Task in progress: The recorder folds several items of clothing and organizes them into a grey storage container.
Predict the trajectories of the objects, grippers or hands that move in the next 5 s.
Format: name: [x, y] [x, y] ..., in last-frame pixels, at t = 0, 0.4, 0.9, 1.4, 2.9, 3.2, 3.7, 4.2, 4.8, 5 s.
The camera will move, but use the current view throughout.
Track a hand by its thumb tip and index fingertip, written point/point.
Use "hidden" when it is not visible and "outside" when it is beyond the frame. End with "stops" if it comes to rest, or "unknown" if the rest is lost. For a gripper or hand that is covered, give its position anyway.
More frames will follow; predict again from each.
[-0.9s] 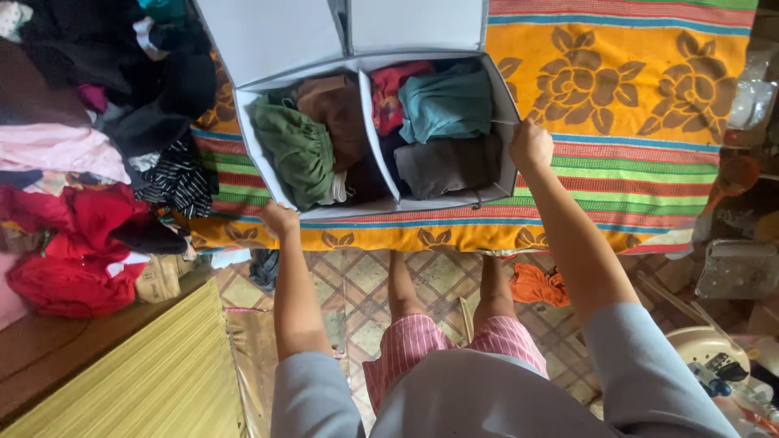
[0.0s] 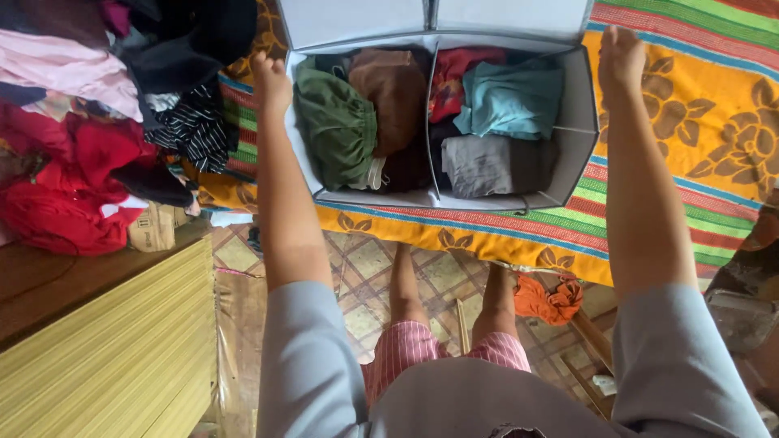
grey fabric storage container with lid flaps: [436, 122] [436, 122] [434, 127] [435, 117] [443, 141] [446, 138] [448, 135] [451, 137] [481, 136] [485, 137]
left hand: [276, 59]/[265, 52] [288, 51]/[272, 37] [294, 24]/[285, 21] [288, 24]/[272, 9] [319, 142]/[327, 134] [327, 145]/[318, 134] [316, 147]/[305, 145] [328, 138]/[325, 135] [361, 118]/[357, 112] [369, 118]/[363, 112]
right hand: [606, 38]/[609, 46] [594, 19]/[592, 14] [581, 7]/outside [587, 11]/outside [578, 120]/[573, 106] [577, 122]/[578, 109] [591, 126]/[605, 124] [604, 149]/[603, 154] [618, 171]/[619, 179] [618, 178]/[617, 183]

